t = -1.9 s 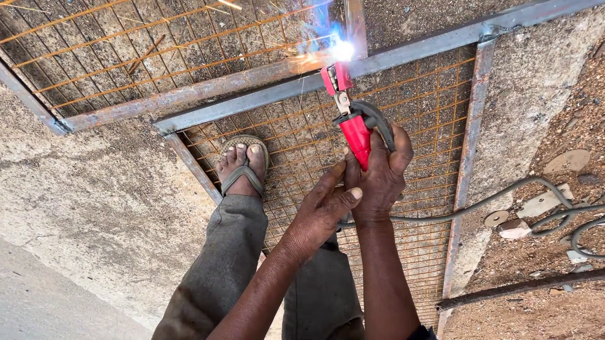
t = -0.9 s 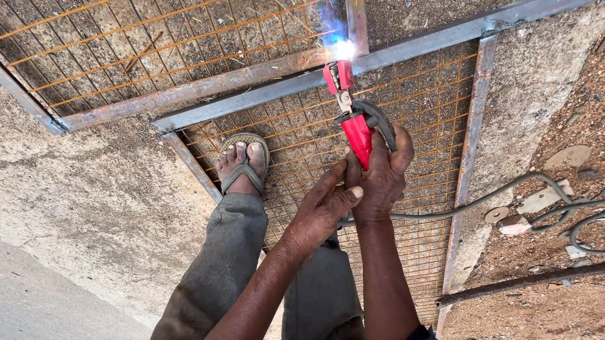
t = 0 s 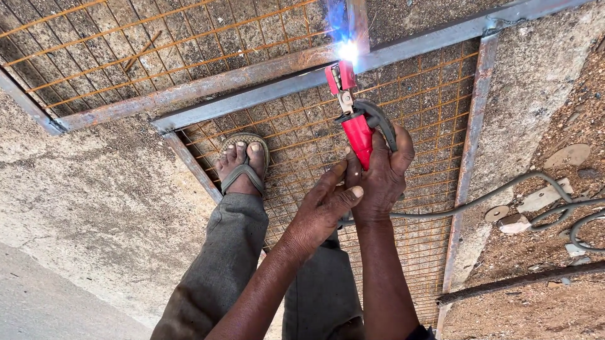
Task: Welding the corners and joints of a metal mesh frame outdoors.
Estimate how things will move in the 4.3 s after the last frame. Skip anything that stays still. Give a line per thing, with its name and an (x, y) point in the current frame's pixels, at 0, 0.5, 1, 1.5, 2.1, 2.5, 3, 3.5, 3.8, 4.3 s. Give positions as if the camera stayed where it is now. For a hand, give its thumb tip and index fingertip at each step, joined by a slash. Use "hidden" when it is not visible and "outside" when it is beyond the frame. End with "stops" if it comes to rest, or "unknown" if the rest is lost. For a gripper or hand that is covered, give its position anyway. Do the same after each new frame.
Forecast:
red welding electrode holder: (354, 121) (353, 123) (439, 128) (482, 135) (401, 128) (368, 132) (355, 126) (352, 119) (349, 118) (373, 132)
dark grey welding cable: (430, 215) (429, 217) (456, 213) (485, 219) (434, 208) (413, 206) (418, 210) (419, 214) (417, 213) (429, 209)
left hand: (358, 188)/(342, 165) (357, 189)/(341, 166) (376, 208)/(367, 173) (408, 269)/(388, 232) (359, 284)/(350, 265) (318, 248)/(321, 234) (296, 237)/(304, 228) (283, 237)/(295, 229) (282, 238)/(295, 232) (289, 236)/(298, 225)
right hand: (349, 146)/(375, 127) (349, 148)/(377, 127) (409, 144)/(427, 132) (484, 142)/(467, 135) (395, 139)/(386, 136) (367, 140)/(352, 137) (353, 135)/(334, 130) (346, 133)/(328, 130) (343, 132)/(326, 128) (365, 146)/(350, 139)

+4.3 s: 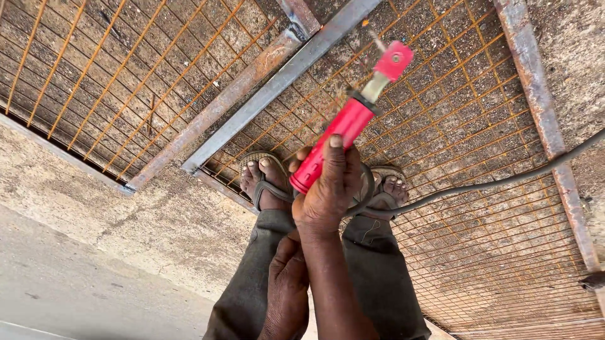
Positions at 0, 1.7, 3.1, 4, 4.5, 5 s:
red welding electrode holder: (351, 119) outside outside outside outside hidden
dark grey welding cable: (449, 192) outside outside outside outside outside
left hand: (305, 248)/(316, 234) outside outside outside outside outside
right hand: (340, 139)/(332, 133) outside outside outside outside outside

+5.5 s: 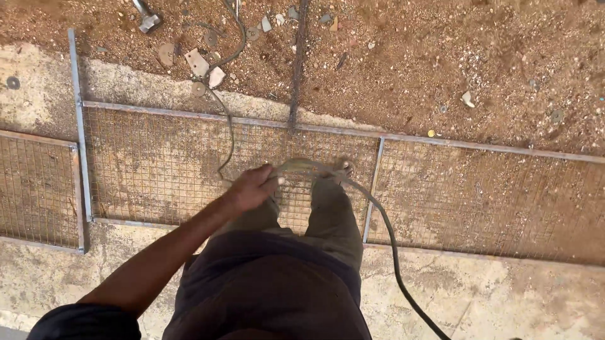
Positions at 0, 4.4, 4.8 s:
dark grey welding cable: (354, 184) outside outside
left hand: (285, 184)/(277, 187) outside outside

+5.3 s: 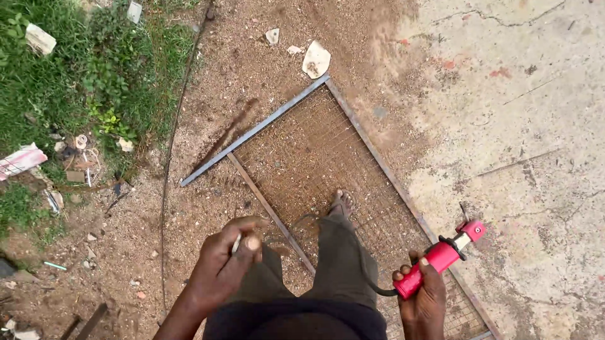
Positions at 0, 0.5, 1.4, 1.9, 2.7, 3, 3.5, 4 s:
red welding electrode holder: (441, 257) (415, 198) (341, 80) stops
dark grey welding cable: (357, 247) (347, 172) (318, 113) (322, 109) stops
long pale welding rod: (236, 245) outside (272, 118) (291, 103) (299, 91) (304, 84) stops
left hand: (254, 239)/(266, 227) outside (285, 107)/(283, 107) (294, 102)/(297, 102) (302, 95)/(309, 90) (304, 94)/(312, 82) stops
right hand: (424, 264)/(423, 257) (392, 192)/(397, 193) (338, 79)/(350, 81) (335, 79)/(347, 80) stops

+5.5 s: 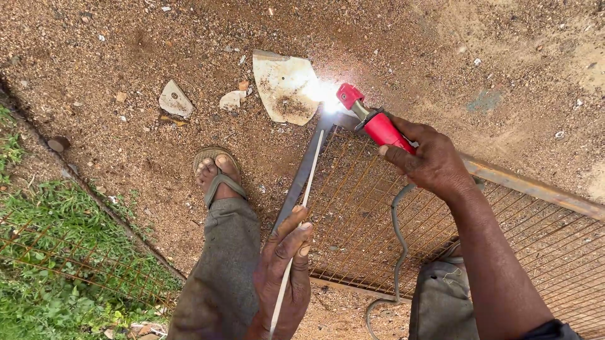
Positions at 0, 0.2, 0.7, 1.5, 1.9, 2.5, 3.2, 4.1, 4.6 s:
dark grey welding cable: (403, 244) (402, 244) (402, 244) (403, 246) (403, 247) (401, 251) stops
long pale welding rod: (297, 231) (297, 232) (299, 233) (302, 236) (305, 238) (334, 244) stops
left hand: (306, 246)/(310, 227) (304, 246)/(307, 227) (306, 244)/(309, 227) (311, 246)/(314, 231) (316, 246)/(316, 233) (340, 258)/(344, 240) stops

